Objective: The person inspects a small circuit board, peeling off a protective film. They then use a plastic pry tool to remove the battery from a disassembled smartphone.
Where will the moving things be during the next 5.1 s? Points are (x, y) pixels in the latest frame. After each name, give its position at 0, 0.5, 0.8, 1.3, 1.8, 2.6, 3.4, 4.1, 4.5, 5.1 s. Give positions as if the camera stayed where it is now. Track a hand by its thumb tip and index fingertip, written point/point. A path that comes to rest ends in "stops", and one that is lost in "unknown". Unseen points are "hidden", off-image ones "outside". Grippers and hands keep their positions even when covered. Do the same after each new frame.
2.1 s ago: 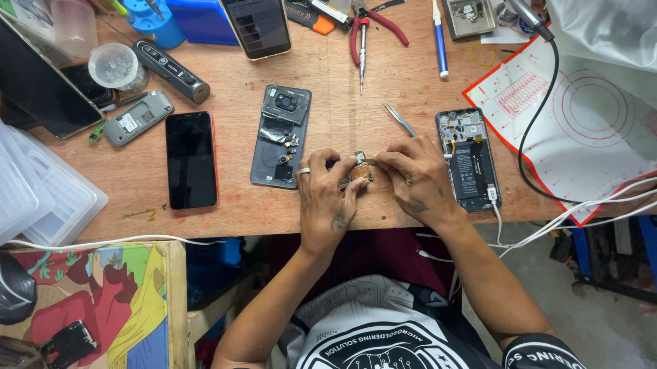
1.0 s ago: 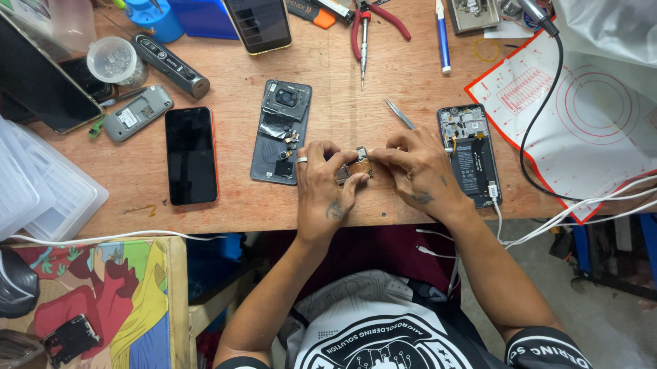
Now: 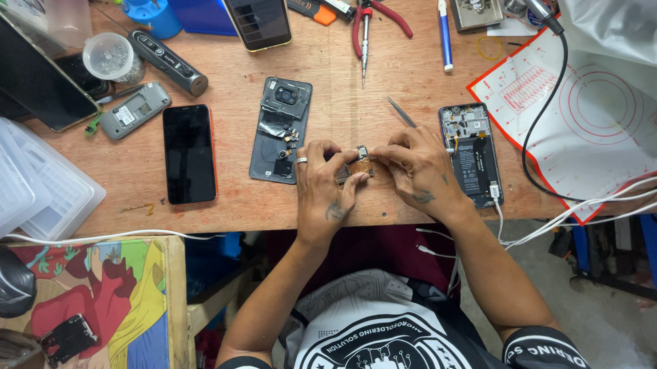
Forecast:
metal precision knife: (374, 157) (374, 157) (374, 157) (373, 158) (373, 159) (375, 161) (375, 162) (373, 161) (373, 163) (385, 164)

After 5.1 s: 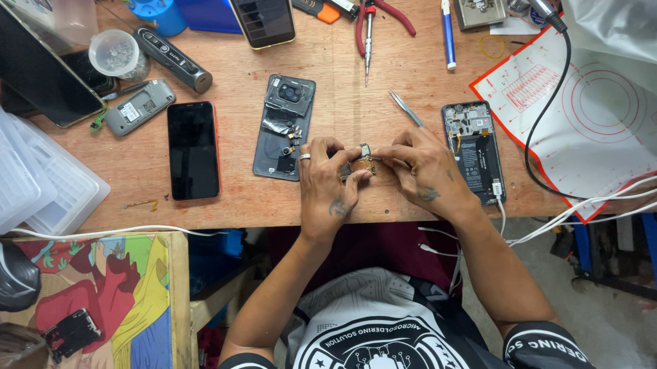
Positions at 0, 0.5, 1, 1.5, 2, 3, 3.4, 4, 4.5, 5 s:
small phone circuit board: (359, 164) (360, 164) (359, 164) (360, 164) (373, 163) (381, 166) (382, 166) (367, 138) (361, 132) (361, 139)
metal precision knife: (388, 160) (383, 159) (379, 159) (403, 148) (398, 141) (387, 127) stops
copper protective film: (361, 164) (361, 164) (361, 164) (361, 164) (376, 165) hidden hidden (371, 148) (361, 144) (366, 149)
left hand: (372, 174)/(358, 153) (370, 173)/(359, 152) (373, 173)/(359, 153) (373, 175)/(359, 152) (383, 177)/(377, 148) (377, 164)/(380, 159) (364, 172)/(378, 164) (370, 160)/(363, 156) (365, 160)/(357, 158) (361, 155)/(355, 162)
right hand: (388, 164)/(377, 153) (390, 166)/(377, 156) (391, 167)/(375, 157) (398, 148)/(393, 133) (384, 145)/(377, 131) (385, 149)/(377, 148) (385, 149)/(377, 146) (391, 142)/(389, 135) (382, 145)/(383, 136) (386, 146)/(383, 138)

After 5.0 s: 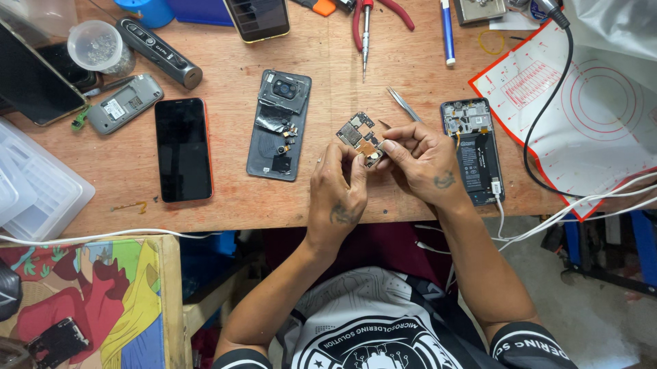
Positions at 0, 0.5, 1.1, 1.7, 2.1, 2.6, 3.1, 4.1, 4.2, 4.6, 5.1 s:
small phone circuit board: (362, 138) (366, 140) (368, 144) (367, 146) (369, 145) (369, 145) (366, 145) (369, 157) (370, 160) (375, 160) (376, 160)
copper protective film: (366, 149) (369, 150) (371, 153) (371, 154) (373, 155) (372, 155) (370, 153) (372, 161) (372, 163) (380, 165) hidden
left hand: (363, 156)/(356, 162) (355, 152)/(353, 162) (344, 164)/(352, 157) (369, 166)/(370, 157) (372, 173)/(368, 164) (378, 172)/(365, 159) (364, 167)/(355, 162) (356, 165)/(357, 161) (362, 167)/(360, 156) (377, 178)/(378, 163) (378, 174)/(372, 170)

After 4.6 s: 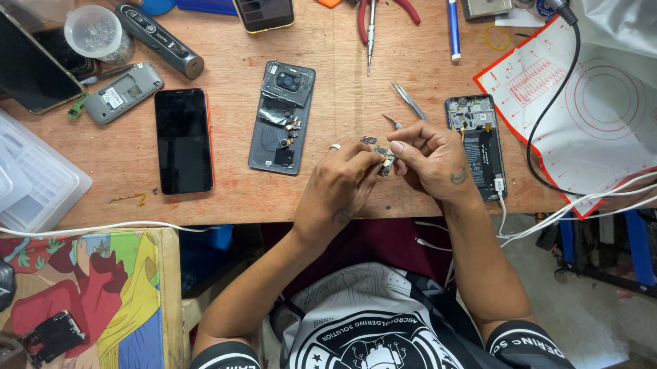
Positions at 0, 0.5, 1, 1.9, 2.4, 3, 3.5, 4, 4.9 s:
small phone circuit board: (378, 155) (378, 155) (375, 152) (371, 144) (369, 140) (367, 141) (370, 140) (372, 142) (381, 142)
copper protective film: (384, 160) hidden hidden (358, 158) (358, 158) (359, 156) (360, 154) (355, 157) (353, 159)
left hand: (380, 172)/(382, 158) (381, 169)/(376, 164) (376, 163)/(370, 156) (372, 156)/(362, 152) (379, 158)/(364, 146) (363, 148)/(357, 153) (360, 154)/(357, 154) (361, 178)/(360, 141) (345, 157)/(337, 158)
right hand: (394, 145)/(391, 140) (394, 146)/(391, 141) (392, 149)/(387, 140) (395, 144)/(392, 136) (393, 144)/(392, 138) (392, 145)/(391, 140) (395, 142)/(394, 137) (396, 141)/(392, 134) (406, 133)/(399, 128)

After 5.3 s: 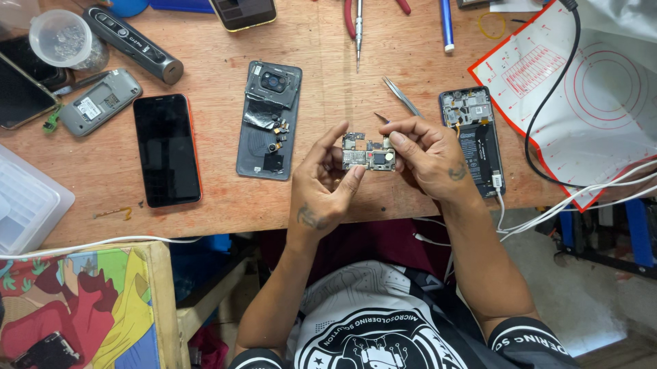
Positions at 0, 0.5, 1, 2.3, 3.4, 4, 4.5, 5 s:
left hand: (362, 169)/(345, 124) (354, 168)/(336, 128) (356, 173)/(335, 132) (356, 175)/(337, 136) (352, 177)/(338, 143) stops
right hand: (393, 134)/(382, 131) (389, 166)/(377, 126) (380, 177)/(372, 130) (380, 173)/(370, 129) (382, 165)/(371, 132) stops

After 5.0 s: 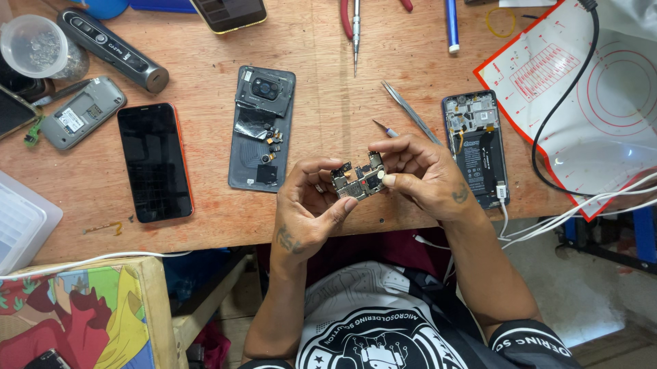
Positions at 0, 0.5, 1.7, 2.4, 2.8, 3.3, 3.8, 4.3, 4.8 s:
right hand: (387, 179)/(374, 149) (387, 179)/(374, 151) (385, 178)/(375, 150) (386, 177)/(375, 150) (385, 174)/(375, 152) (386, 179)/(373, 148) (385, 176)/(376, 146) (384, 174)/(377, 148) (392, 167)/(384, 136)

